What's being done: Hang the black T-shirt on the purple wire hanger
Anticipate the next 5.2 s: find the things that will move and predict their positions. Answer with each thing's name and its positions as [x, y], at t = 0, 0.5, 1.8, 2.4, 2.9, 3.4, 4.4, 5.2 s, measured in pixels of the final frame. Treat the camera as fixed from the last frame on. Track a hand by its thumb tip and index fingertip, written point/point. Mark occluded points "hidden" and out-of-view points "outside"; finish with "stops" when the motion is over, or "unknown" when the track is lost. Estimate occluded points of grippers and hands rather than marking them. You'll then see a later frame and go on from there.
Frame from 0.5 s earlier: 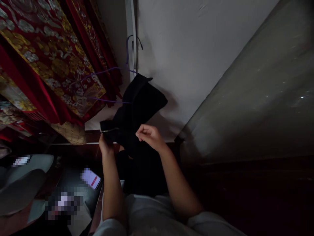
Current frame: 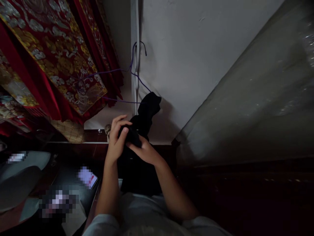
black T-shirt: [141, 123] [140, 156] [136, 130] [147, 114] [154, 110] [152, 105] [130, 127] [140, 125]
purple wire hanger: [127, 82] [127, 82] [147, 82] [134, 73] [137, 67] [134, 57] hidden [117, 95]
right hand: [126, 144]/[123, 136] [137, 135]/[145, 135] [158, 108]/[152, 96] unknown

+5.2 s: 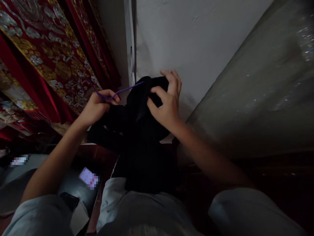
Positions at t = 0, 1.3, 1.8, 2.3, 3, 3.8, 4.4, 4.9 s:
black T-shirt: [137, 125] [145, 107] [143, 114] [139, 116] [136, 115] [142, 116] [134, 119] [141, 121]
purple wire hanger: [114, 96] hidden [135, 69] [136, 75] stops
left hand: [108, 109]/[117, 102] [131, 113]/[115, 98] [129, 128]/[124, 122] [105, 126]/[109, 127] [138, 148]/[134, 135] [138, 147]/[137, 135] [139, 149]/[141, 140] [141, 90]/[139, 94]

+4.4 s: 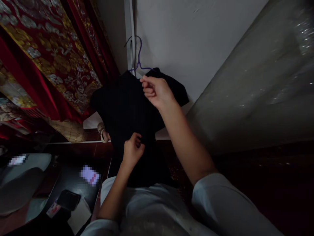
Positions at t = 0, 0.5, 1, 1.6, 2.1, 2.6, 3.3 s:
black T-shirt: [135, 115] [143, 117] [133, 115] [142, 121] [140, 140] [144, 142] [142, 127]
left hand: [140, 144]/[142, 136] [142, 84]/[140, 89] [96, 113]/[99, 117] [115, 123]/[115, 126] [140, 119]/[142, 118] [126, 139]/[123, 135] [124, 134]/[116, 134]
right hand: [140, 76]/[142, 82] [143, 92]/[146, 97] [136, 123]/[140, 129] [138, 155]/[144, 156] [132, 135]/[132, 123] [157, 107]/[152, 106] [154, 92]/[160, 94]

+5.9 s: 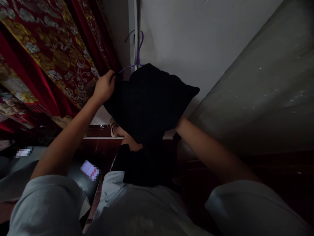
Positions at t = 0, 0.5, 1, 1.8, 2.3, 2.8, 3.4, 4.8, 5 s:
black T-shirt: [147, 108] [151, 103] [140, 102] [127, 117] [147, 98] [140, 109] [136, 104] [134, 103] [132, 108]
purple wire hanger: [136, 66] [139, 65] [120, 56] [92, 75] [129, 44] [131, 65] stops
left hand: [116, 77]/[117, 77] [121, 77]/[127, 67] [118, 50]/[123, 52] [88, 68]/[80, 58] [129, 107]/[132, 93] [128, 125]/[128, 126] [136, 133]/[122, 114] [132, 133]/[134, 129] [133, 135]/[136, 132]

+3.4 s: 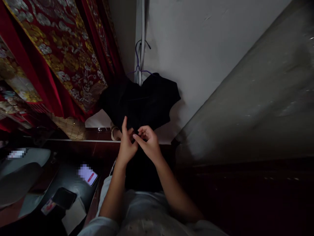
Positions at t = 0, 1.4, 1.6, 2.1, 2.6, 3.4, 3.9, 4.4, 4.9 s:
black T-shirt: [140, 108] [138, 108] [136, 113] [141, 114] [134, 117] [135, 120] [136, 112] [147, 114] [148, 120]
left hand: [139, 137]/[126, 118] [134, 137]/[136, 133] [134, 140]/[137, 137] [142, 86]/[142, 85] [139, 80]/[133, 81] [147, 88]/[143, 91] unknown
right hand: [135, 135]/[138, 132] [138, 118]/[138, 122] [141, 85]/[141, 90] [141, 82]/[145, 90] [137, 87]/[135, 95] [140, 88]/[142, 97] [142, 116]/[144, 122] [159, 139]/[163, 141] [154, 95]/[164, 86]

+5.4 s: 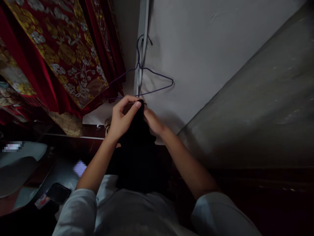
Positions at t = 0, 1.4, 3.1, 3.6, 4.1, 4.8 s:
black T-shirt: [137, 131] [136, 121] [149, 110] [151, 102] [139, 115] [122, 135]
purple wire hanger: [140, 79] [140, 79] [136, 70] [133, 58] [130, 71] [126, 91]
left hand: [143, 101]/[142, 103] [104, 117]/[105, 116] [112, 78]/[116, 73] [117, 70]/[114, 73] unknown
right hand: [142, 101]/[131, 113] [149, 95]/[152, 98] unknown

